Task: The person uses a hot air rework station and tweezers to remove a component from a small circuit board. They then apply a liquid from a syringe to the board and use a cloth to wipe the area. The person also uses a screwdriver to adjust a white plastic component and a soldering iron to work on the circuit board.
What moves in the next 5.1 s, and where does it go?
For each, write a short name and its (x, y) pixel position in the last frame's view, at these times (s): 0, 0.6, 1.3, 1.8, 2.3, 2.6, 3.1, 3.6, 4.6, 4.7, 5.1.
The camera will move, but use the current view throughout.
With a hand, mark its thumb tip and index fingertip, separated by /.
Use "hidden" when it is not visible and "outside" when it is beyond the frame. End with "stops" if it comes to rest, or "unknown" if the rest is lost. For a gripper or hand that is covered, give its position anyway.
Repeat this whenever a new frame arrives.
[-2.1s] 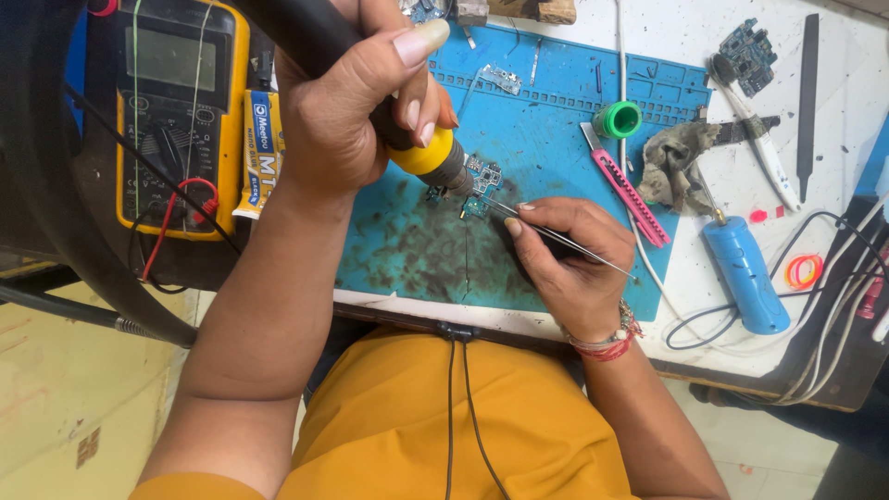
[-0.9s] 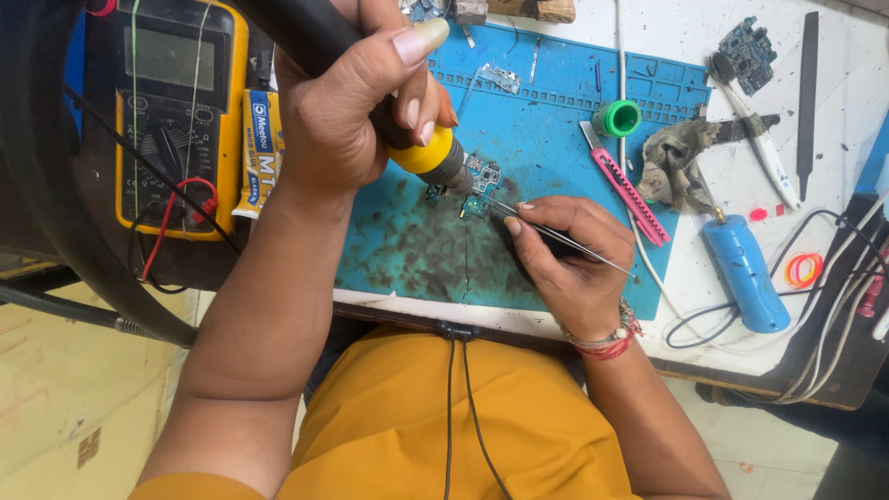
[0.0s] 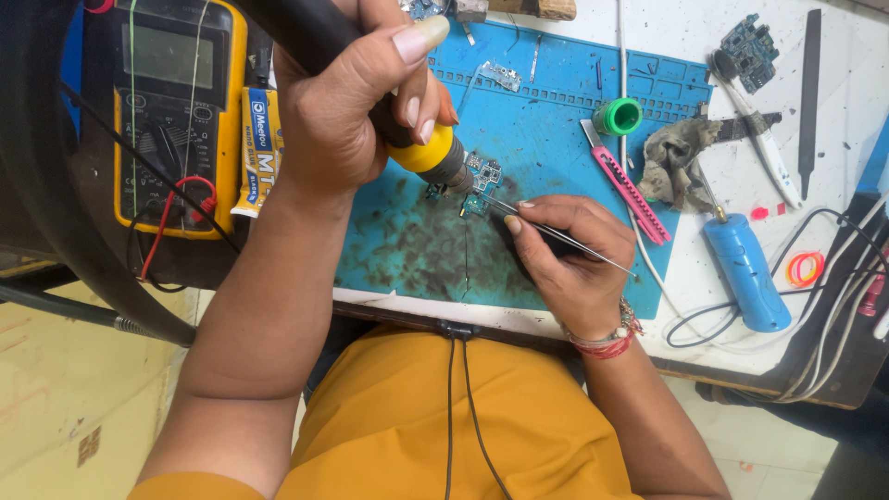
metal tweezers: (558, 235) (558, 236) (557, 235) (558, 235) (560, 238) (560, 238) (559, 237) (558, 238) (559, 238) (559, 238) (579, 231)
right hand: (516, 220)/(526, 209) (516, 221)/(526, 210) (516, 221)/(526, 209) (515, 221)/(526, 210) (515, 222)/(526, 211) (514, 222)/(524, 211) (515, 222)/(526, 211) (515, 222)/(526, 211) (515, 222)/(525, 211) (514, 222)/(524, 211) (538, 212)/(548, 202)

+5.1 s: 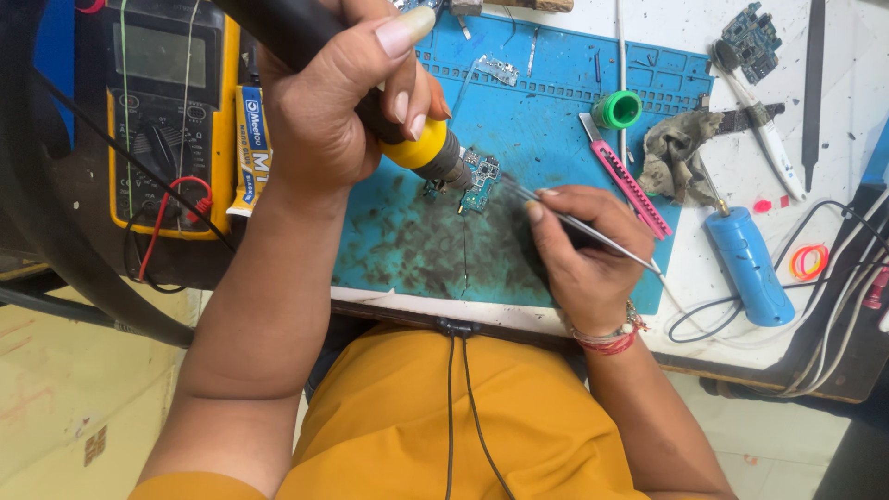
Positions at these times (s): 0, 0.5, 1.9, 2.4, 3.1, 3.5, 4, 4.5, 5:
black and yellow hot air gun: (328, 62) (322, 61) (359, 86) (361, 85) (361, 86) (344, 79) (282, 98) outside outside
metal tweezers: (581, 225) (596, 207) (570, 241) (569, 242) (568, 241) (599, 226) (593, 215) (597, 215) (600, 220)
left hand: (394, 26)/(391, 75) (382, 27)/(390, 76) (426, 55)/(417, 97) (424, 55)/(421, 96) (424, 53)/(419, 96) (406, 46)/(407, 94) (311, 47)/(334, 90) outside outside
right hand: (539, 206)/(549, 196) (558, 189)/(571, 178) (528, 227)/(538, 216) (528, 230)/(535, 217) (527, 229)/(534, 216) (558, 208)/(570, 200) (555, 198)/(567, 190) (559, 198)/(576, 185) (559, 206)/(575, 192)

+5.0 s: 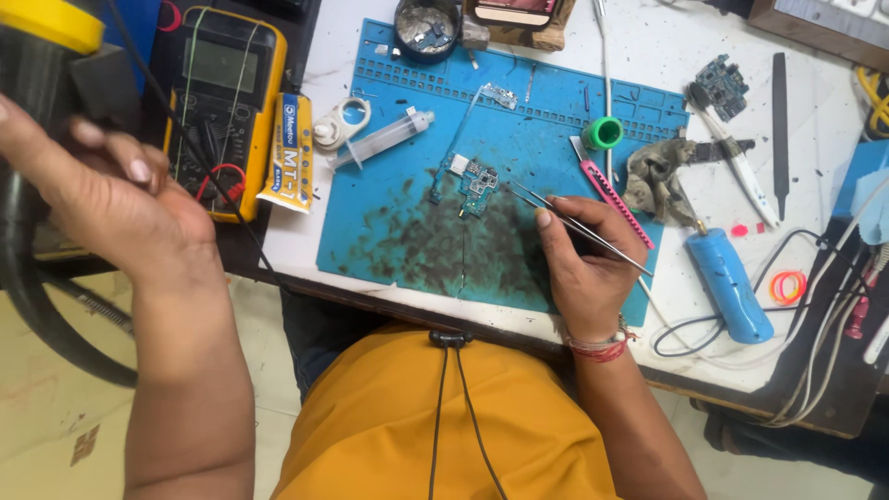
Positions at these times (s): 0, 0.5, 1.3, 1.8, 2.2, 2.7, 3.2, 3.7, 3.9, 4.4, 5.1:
black and yellow hot air gun: (25, 118) (62, 118) stops
metal tweezers: (581, 229) (580, 229) (575, 239) (542, 241) (531, 245) (527, 245) (530, 248) (532, 255) (536, 248) (542, 237) (555, 209)
clear plastic syringe: (388, 136) (388, 136) (381, 151) (394, 194) (395, 199) (400, 202) (405, 205) (408, 205) (407, 205) (409, 205) (405, 187)
left hand: (7, 145)/(76, 145) (85, 204)/(189, 201) (401, 166)/(380, 136) (416, 204)/(393, 181) (419, 207)/(394, 183) (425, 206)/(400, 183) (427, 206)/(402, 186) (426, 207)/(404, 187) (426, 207)/(404, 187) (428, 206)/(406, 186) (422, 194)/(403, 172)
right hand: (545, 217)/(559, 205) (542, 217)/(557, 205) (541, 225)/(555, 210) (509, 238)/(523, 214) (495, 236)/(506, 217) (484, 232)/(497, 215) (487, 231)/(498, 218) (488, 231)/(500, 220) (492, 230)/(503, 217) (504, 227)/(512, 211) (552, 208)/(544, 191)

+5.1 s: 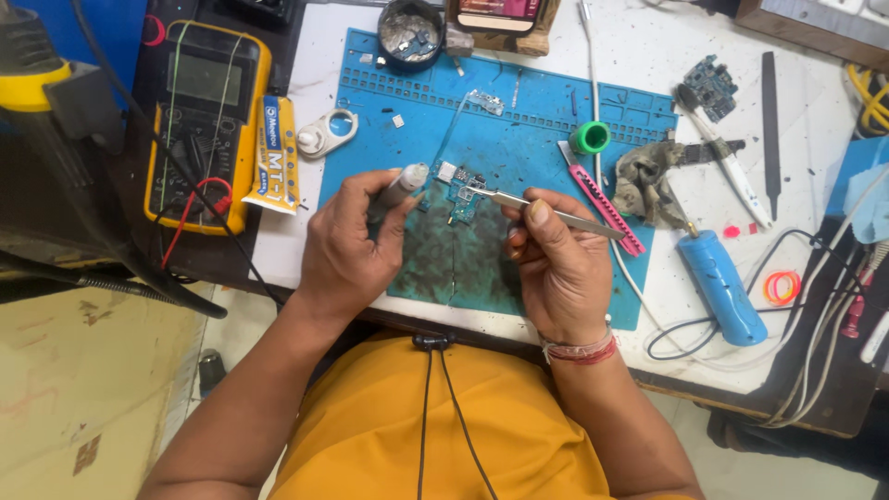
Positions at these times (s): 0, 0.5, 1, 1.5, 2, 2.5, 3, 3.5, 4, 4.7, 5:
metal tweezers: (546, 212) (563, 217) (561, 224) (547, 235) (534, 248) stops
clear plastic syringe: (394, 193) (371, 148) (364, 140) (368, 144) stops
left hand: (412, 200)/(391, 178) (372, 163)/(366, 129) (373, 158)/(362, 123) (395, 169)/(380, 136) (461, 239)/(445, 189) (461, 239)/(449, 197) stops
right hand: (543, 212)/(535, 195) (557, 222)/(555, 199) (560, 222)/(550, 204) (523, 227)/(529, 213) (513, 240)/(516, 225) stops

